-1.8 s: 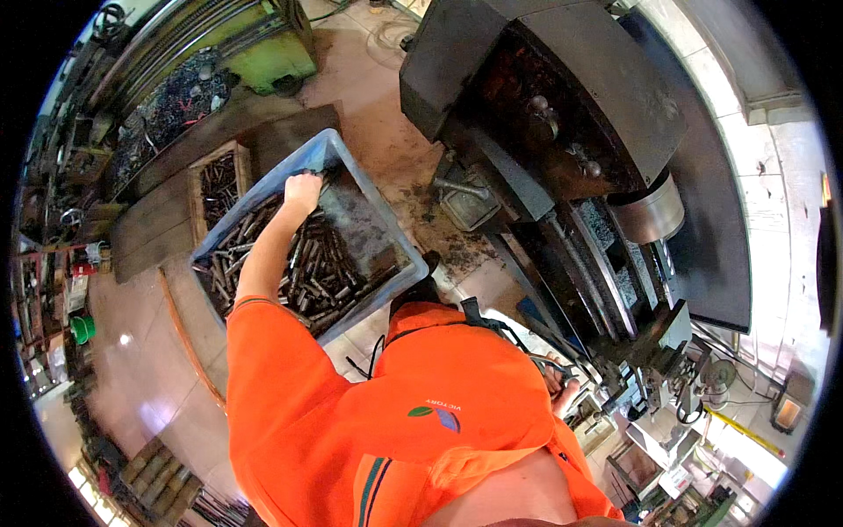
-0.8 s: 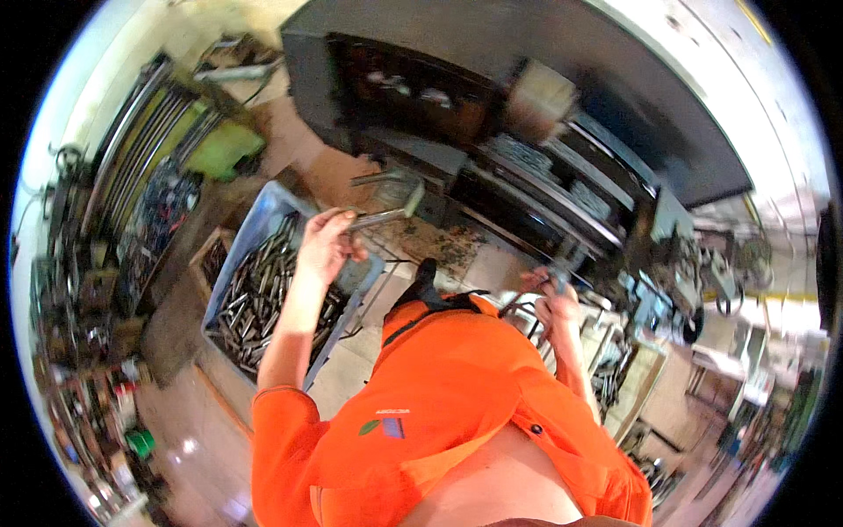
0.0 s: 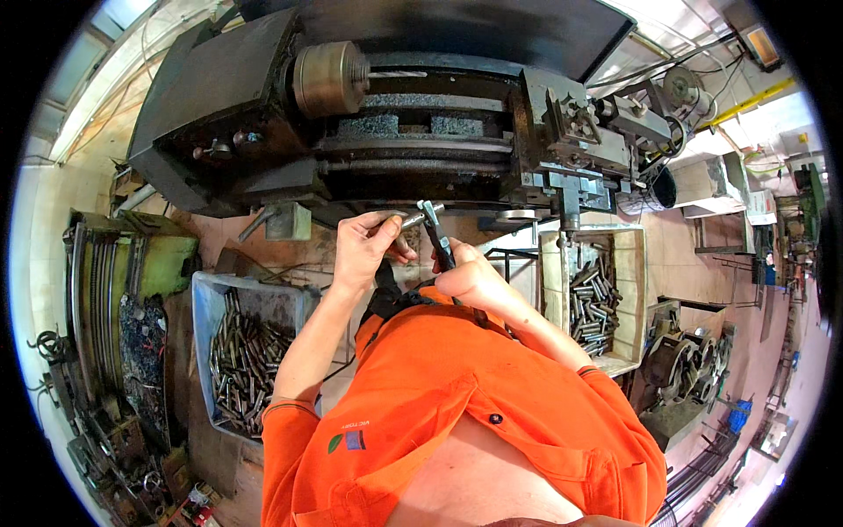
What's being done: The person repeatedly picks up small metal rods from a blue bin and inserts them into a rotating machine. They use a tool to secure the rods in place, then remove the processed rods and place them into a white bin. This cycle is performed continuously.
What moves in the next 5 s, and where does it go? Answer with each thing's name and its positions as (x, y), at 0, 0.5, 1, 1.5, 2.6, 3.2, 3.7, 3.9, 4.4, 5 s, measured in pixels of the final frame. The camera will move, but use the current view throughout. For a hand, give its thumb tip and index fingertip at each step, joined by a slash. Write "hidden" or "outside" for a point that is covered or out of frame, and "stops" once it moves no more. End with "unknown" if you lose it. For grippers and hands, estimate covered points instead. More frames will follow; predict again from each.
metal locking pliers: (439, 241) (465, 193) (468, 140) (459, 119) (417, 113) (423, 114) (433, 115) (410, 113) (412, 111) (425, 111)
small metal rod with holes: (418, 217) (460, 162) (468, 105) (448, 84) (406, 83) (409, 84) (421, 84) (399, 82) (401, 79) (412, 80)
left hand: (398, 217)/(407, 222) (425, 246)/(424, 227) (459, 223)/(461, 201) (467, 187)/(471, 175) (436, 186)/(435, 184) (447, 186)/(446, 184) (448, 185)/(447, 182) (429, 183)/(424, 181) (432, 177)/(432, 178) (441, 182)/(440, 179)
right hand: (441, 279)/(439, 266) (449, 217)/(447, 210) (450, 154)/(453, 142) (446, 138)/(449, 127) (407, 134)/(412, 128) (413, 132)/(419, 128) (417, 132)/(425, 130) (394, 128)/(401, 127) (401, 127)/(406, 128) (412, 125)/(414, 127)

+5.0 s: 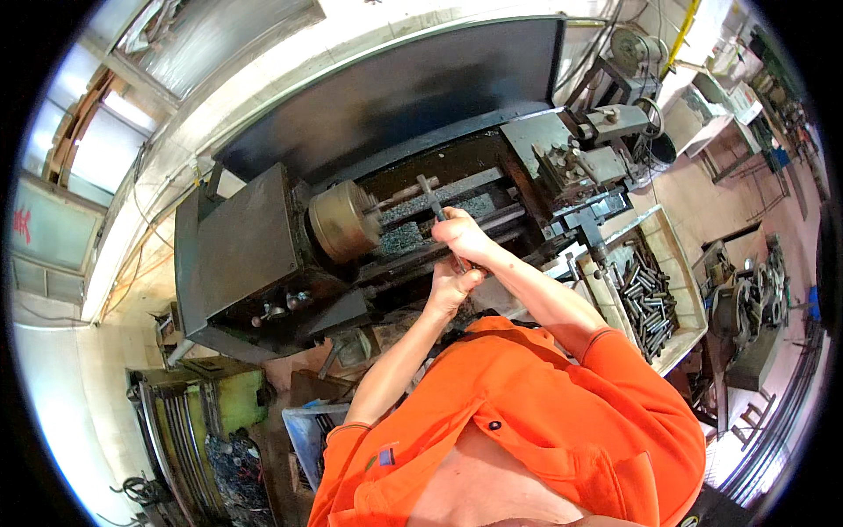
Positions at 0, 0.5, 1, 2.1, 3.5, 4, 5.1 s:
metal locking pliers: (439, 213) (447, 213) (529, 248) (622, 320) (536, 311) (492, 302) (492, 299)
small metal rod with holes: (415, 190) (424, 186) (530, 209) hidden hidden hidden hidden
small metal rod with holes: hidden hidden hidden hidden hidden (396, 377) (467, 288)
left hand: (479, 273)/(476, 268) (485, 271)/(483, 264) (522, 316)/(505, 272) (449, 341)/(439, 328) (326, 422)/(322, 424) (379, 392)/(386, 386) (450, 293)/(459, 292)
right hand: (433, 231)/(435, 229) (442, 226)/(446, 226) (514, 277)/(510, 238) (644, 311)/(617, 300) (539, 298)/(525, 310) (502, 323)/(483, 316) (497, 337)/(495, 322)

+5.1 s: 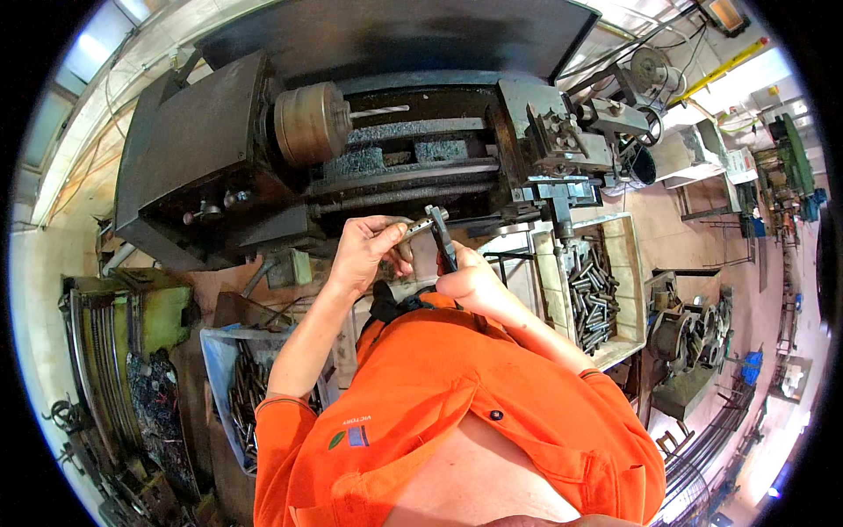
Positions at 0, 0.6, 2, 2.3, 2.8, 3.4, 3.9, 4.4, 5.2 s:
metal locking pliers: (444, 245) (450, 206) (402, 150) (417, 152) (401, 151) (426, 147) (428, 139) (411, 138) (502, 210)
small metal rod with holes: (423, 224) (442, 165) (383, 118) (397, 119) (382, 119) (409, 118) (406, 112) (389, 112) (528, 176)
left hand: (403, 225)/(412, 228) (449, 289)/(449, 258) (431, 221)/(433, 211) (431, 224)/(433, 212) (431, 224)/(429, 209) (446, 221)/(446, 206) (452, 211)/(450, 203) (439, 202)/(438, 204) (469, 259)/(462, 203)
right hand: (442, 287)/(442, 271) (436, 216)/(437, 212) (396, 172)/(401, 164) (402, 171)/(404, 159) (394, 170)/(401, 164) (410, 169)/(414, 163) (419, 159)/(421, 156) (405, 156)/(407, 160) (485, 222)/(488, 183)

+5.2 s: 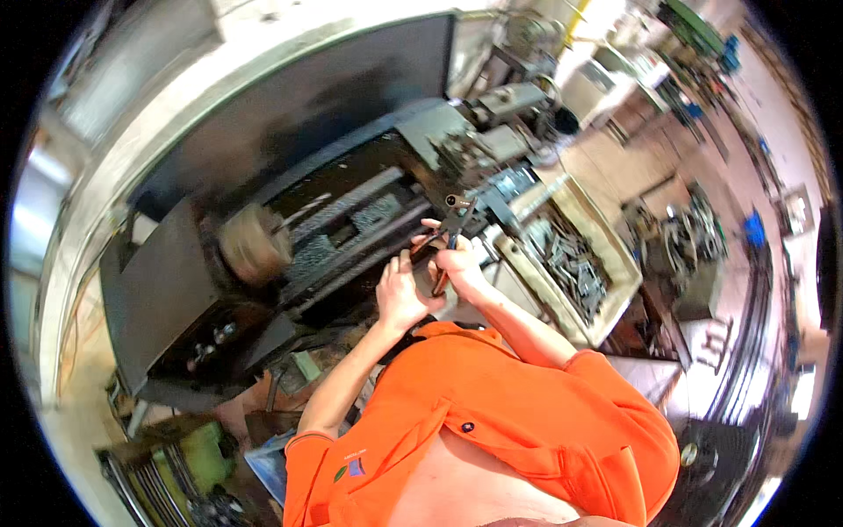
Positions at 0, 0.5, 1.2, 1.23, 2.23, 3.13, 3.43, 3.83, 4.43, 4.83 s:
metal locking pliers: (448, 241) (513, 302) (503, 300) (503, 299) (473, 288) (409, 319) (426, 311) (420, 306) (428, 291) (409, 249)
small metal rod with holes: (456, 202) (534, 276) hidden hidden hidden hidden hidden hidden hidden hidden
small metal rod with holes: hidden hidden hidden hidden hidden (364, 316) (395, 312) (387, 304) (398, 280) (387, 218)
left hand: (441, 296)/(412, 252) (464, 332)/(462, 298) (371, 375)/(357, 368) (361, 383)/(349, 376) (295, 449)/(294, 451) (341, 340)/(353, 335) (374, 324)/(387, 322) (366, 316)/(378, 316) (370, 298)/(381, 300) (441, 319)/(432, 295)
right hand: (438, 259)/(425, 225) (513, 306)/(505, 301) (520, 268)/(498, 282) (511, 268)/(491, 283) (472, 273)/(465, 288) (438, 346)/(415, 336) (443, 343)/(435, 322) (431, 342)/(434, 317) (430, 319)/(430, 310) (402, 265)/(401, 259)

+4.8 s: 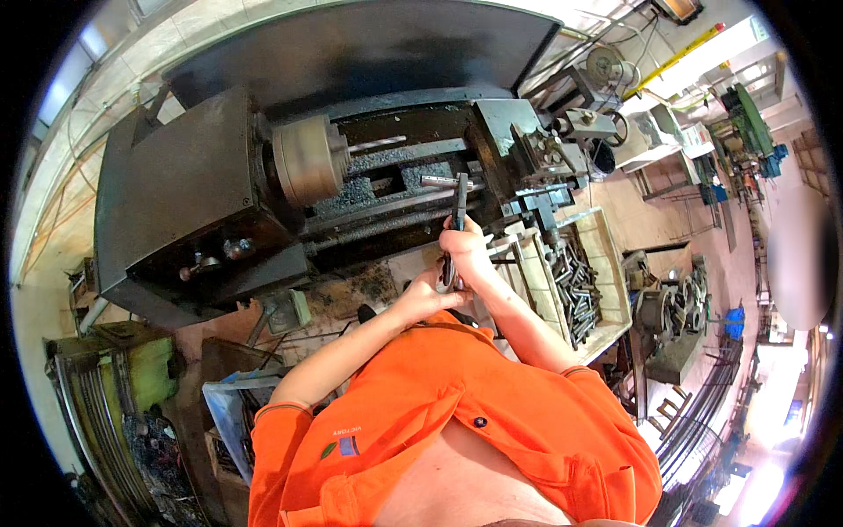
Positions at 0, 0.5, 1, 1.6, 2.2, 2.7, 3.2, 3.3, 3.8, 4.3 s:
metal locking pliers: (457, 221) (443, 177) (408, 177) (393, 179) (409, 178) (389, 179) (390, 177) (391, 177) (409, 172) (421, 170)
small metal rod with holes: (447, 183) (426, 142) (385, 147) (370, 151) (389, 147) (369, 150) (371, 144) (366, 148) (385, 143) (399, 140)
left hand: (467, 300)/(464, 273) (465, 244)/(459, 225) (441, 243)/(437, 231) (432, 248)/(428, 237) (436, 247)/(430, 239) (430, 243)/(425, 238) (428, 242)/(420, 235) (435, 242)/(425, 236) (442, 239)/(433, 231) (453, 236)/(447, 228)
right hand: (445, 234)/(445, 228) (434, 197)/(432, 182) (402, 201)/(402, 185) (393, 205)/(393, 188) (398, 206)/(397, 187) (388, 206)/(390, 192) (387, 197)/(391, 191) (389, 197)/(391, 193) (397, 191)/(400, 188) (413, 187)/(415, 186)

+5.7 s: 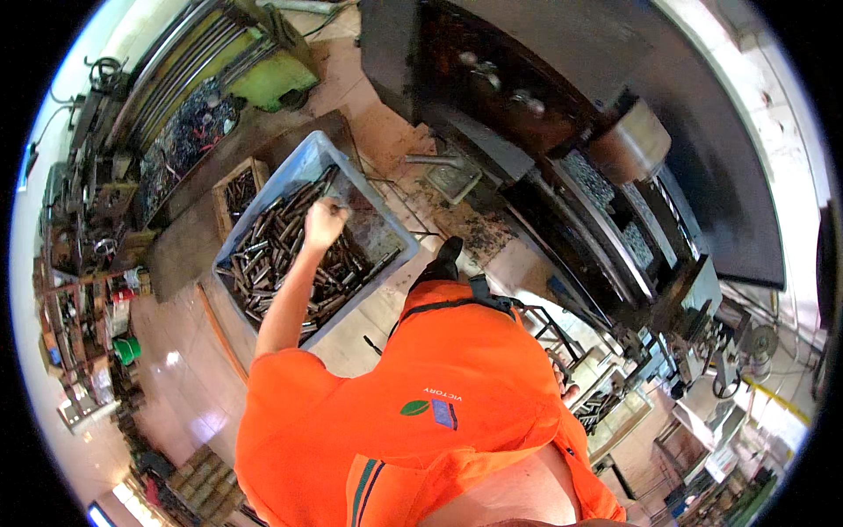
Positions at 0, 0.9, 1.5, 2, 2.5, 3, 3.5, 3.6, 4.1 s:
metal locking pliers: hidden (572, 355) (568, 299) (584, 334) (582, 328) (595, 321) (615, 304) (623, 299) (652, 270)
small metal rod with holes: hidden hidden (561, 245) (588, 301) (588, 301) (606, 291) (635, 275) (645, 269) (673, 238)
left hand: (348, 216)/(344, 209) (319, 183)/(316, 182) (535, 234)/(533, 236) (583, 286)/(577, 292) (585, 285)/(578, 290) (532, 240)/(543, 234) (544, 268)/(559, 261) (550, 293)/(566, 285) (605, 324)/(621, 306)
right hand: (589, 383)/(577, 367) (587, 360)/(576, 345) (555, 342)/(550, 311) (561, 363)/(567, 344) (555, 353)/(567, 341) (573, 334)/(576, 329) (595, 307)/(598, 304) (604, 301)/(608, 293) (635, 271)/(645, 257)

